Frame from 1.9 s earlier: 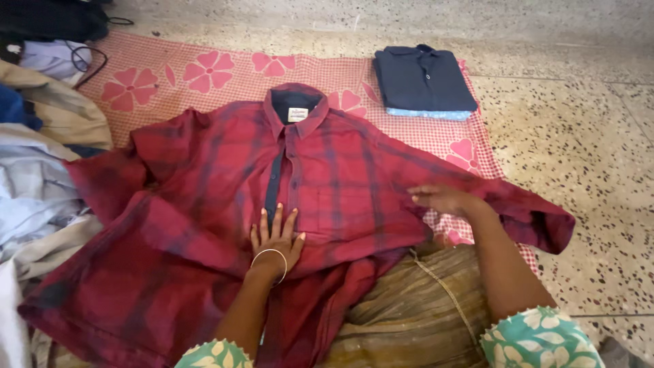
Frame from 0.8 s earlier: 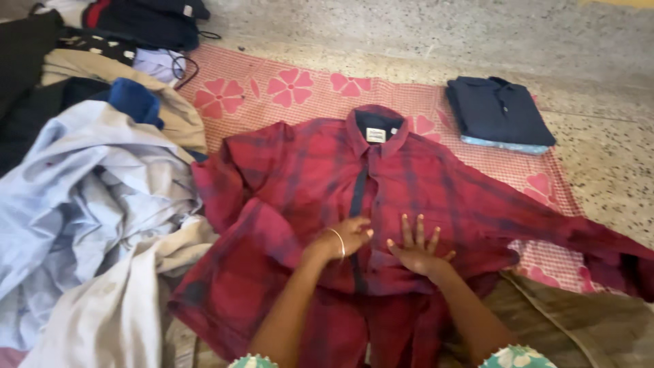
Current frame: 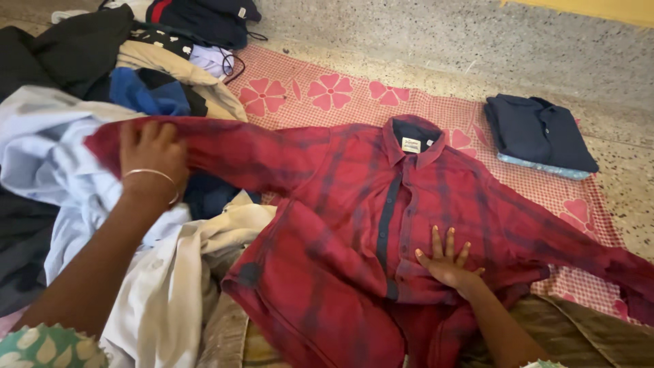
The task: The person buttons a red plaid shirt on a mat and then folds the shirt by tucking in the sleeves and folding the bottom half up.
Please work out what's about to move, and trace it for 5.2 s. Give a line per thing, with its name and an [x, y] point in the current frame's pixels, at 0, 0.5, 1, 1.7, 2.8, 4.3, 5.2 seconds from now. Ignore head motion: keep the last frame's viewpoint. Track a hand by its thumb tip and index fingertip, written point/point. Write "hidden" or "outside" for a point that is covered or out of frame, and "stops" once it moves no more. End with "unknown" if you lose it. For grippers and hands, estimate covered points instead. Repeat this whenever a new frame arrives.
left hand: [181, 159]/[179, 150] [214, 176]/[230, 154] [259, 169]/[261, 151] [285, 173]/[276, 154] [250, 178]/[242, 173] [377, 244]/[370, 234] [391, 267]/[391, 247]
right hand: [414, 253]/[435, 229] [414, 255]/[434, 231] [411, 256]/[432, 232] [410, 256]/[432, 231] [409, 254]/[431, 231] [397, 253]/[403, 232] [450, 220]/[453, 219]

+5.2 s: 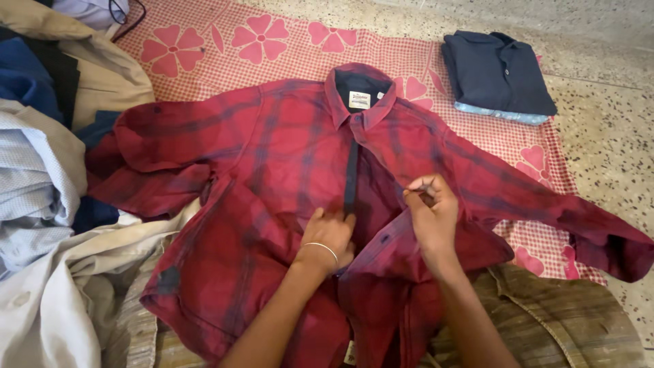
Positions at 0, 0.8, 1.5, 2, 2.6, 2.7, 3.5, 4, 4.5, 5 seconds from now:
left hand: [348, 244]/[348, 222] [346, 219]/[349, 214] [347, 148]/[345, 142] [353, 146]/[347, 144] [352, 151]/[346, 155] [353, 152]/[346, 155] [352, 150]/[349, 151] [347, 147]/[344, 149] [349, 150]/[347, 152] [349, 158]/[347, 155]
right hand: [409, 191]/[412, 189] [362, 210]/[361, 207] [346, 157]/[358, 150] [366, 148]/[370, 145] [356, 154]/[363, 149] [362, 147]/[368, 146] [360, 153]/[360, 144] stops

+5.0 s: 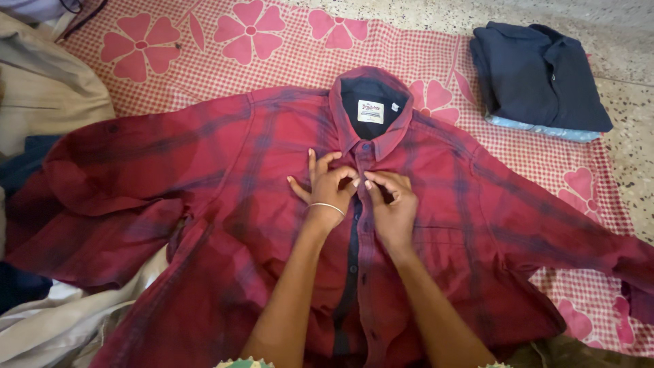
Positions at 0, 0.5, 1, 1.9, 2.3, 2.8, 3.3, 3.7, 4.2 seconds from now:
red plaid shirt: [359, 248] [359, 247] [358, 247] [353, 243] [351, 245] [354, 249] [365, 276] stops
left hand: [358, 184]/[356, 180] [357, 180]/[355, 177] [356, 179]/[355, 177] [350, 198]/[348, 172] [344, 219]/[339, 183] [279, 295]/[275, 256] [257, 307]/[249, 305] [267, 334]/[252, 323] [331, 358]/[330, 335]
right hand: [368, 182]/[368, 172] [364, 184]/[366, 172] [367, 180]/[369, 173] [360, 194]/[363, 172] [354, 209]/[358, 174] [442, 307]/[442, 266] [452, 325]/[456, 315] [439, 335]/[439, 323] outside/[387, 358]

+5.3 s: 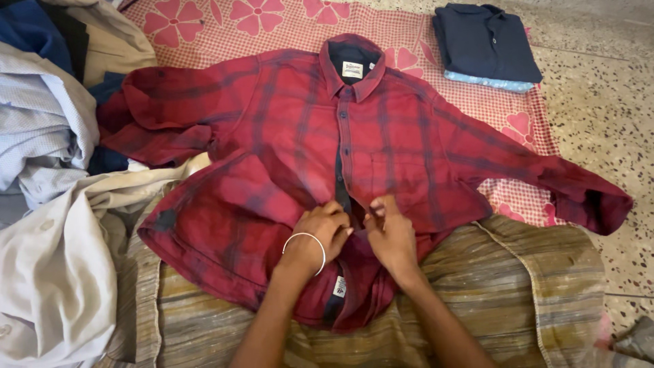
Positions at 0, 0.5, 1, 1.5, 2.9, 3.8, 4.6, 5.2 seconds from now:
red plaid shirt: [344, 179] [341, 175] [345, 176] [343, 172] [347, 183] [345, 197] [350, 213] [346, 224]
left hand: [349, 230]/[344, 227] [323, 231]/[320, 210] [309, 223]/[304, 214] [343, 224]/[337, 215] [281, 256]/[284, 241] [188, 210]/[168, 194] [78, 274]/[68, 241] [252, 237]/[252, 204]
right hand: [369, 216]/[376, 204] [343, 233]/[347, 226] [358, 224]/[364, 217] [369, 219]/[380, 193] [464, 249]/[457, 237] [445, 273]/[448, 266] [623, 258]/[612, 242] [469, 262]/[446, 228]

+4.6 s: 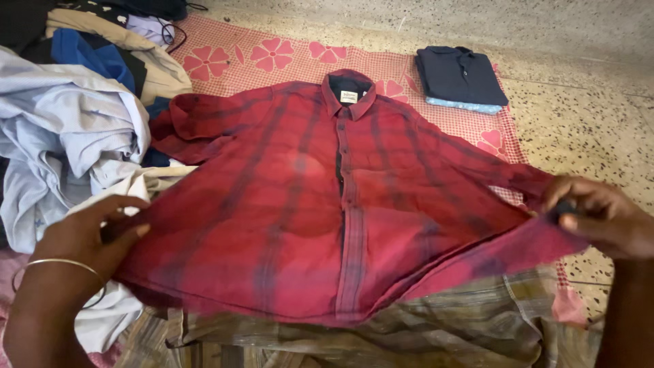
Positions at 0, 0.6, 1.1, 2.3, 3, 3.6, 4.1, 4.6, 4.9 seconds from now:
red plaid shirt: [345, 189] [344, 206] [343, 201] [347, 185] [344, 177] stops
left hand: [148, 228]/[142, 206] [271, 213]/[272, 188] [334, 229]/[338, 214] [339, 175]/[342, 172] [342, 158]/[337, 155] stops
right hand: [560, 228]/[551, 216] [440, 232]/[425, 213] [385, 239]/[413, 200] [351, 169]/[351, 163] [357, 163]/[356, 163] [352, 161]/[354, 156] [356, 155]/[352, 157] [348, 152]/[350, 148] [349, 156]/[352, 152]

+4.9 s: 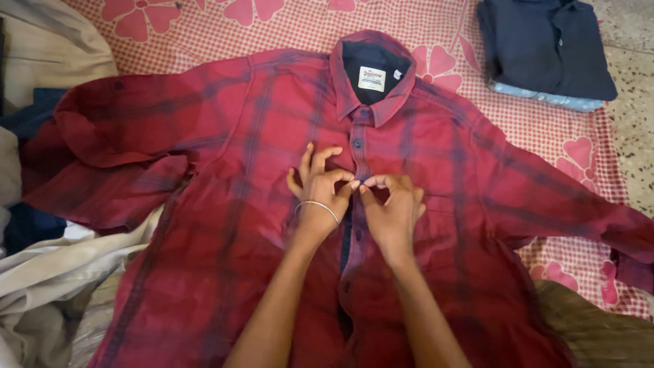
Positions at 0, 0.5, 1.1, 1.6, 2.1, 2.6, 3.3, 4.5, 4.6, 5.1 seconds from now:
red plaid shirt: [355, 217] [354, 216] [355, 219] [355, 224] [355, 235] stops
left hand: [355, 187]/[352, 183] [356, 188]/[352, 185] [356, 189]/[353, 186] [346, 214]/[346, 174] [339, 256]/[342, 230] [339, 238]/[346, 228] [347, 231]/[345, 230] [347, 227]/[346, 224] [347, 227]/[346, 224] [349, 225]/[345, 219]
right hand: [364, 192]/[369, 185] [362, 188]/[369, 183] [369, 188]/[372, 182] [365, 209]/[370, 179] [365, 263]/[364, 236] [349, 242]/[368, 235] [364, 231]/[366, 223] [357, 229]/[360, 226] [358, 228]/[359, 225] [359, 229]/[362, 219]

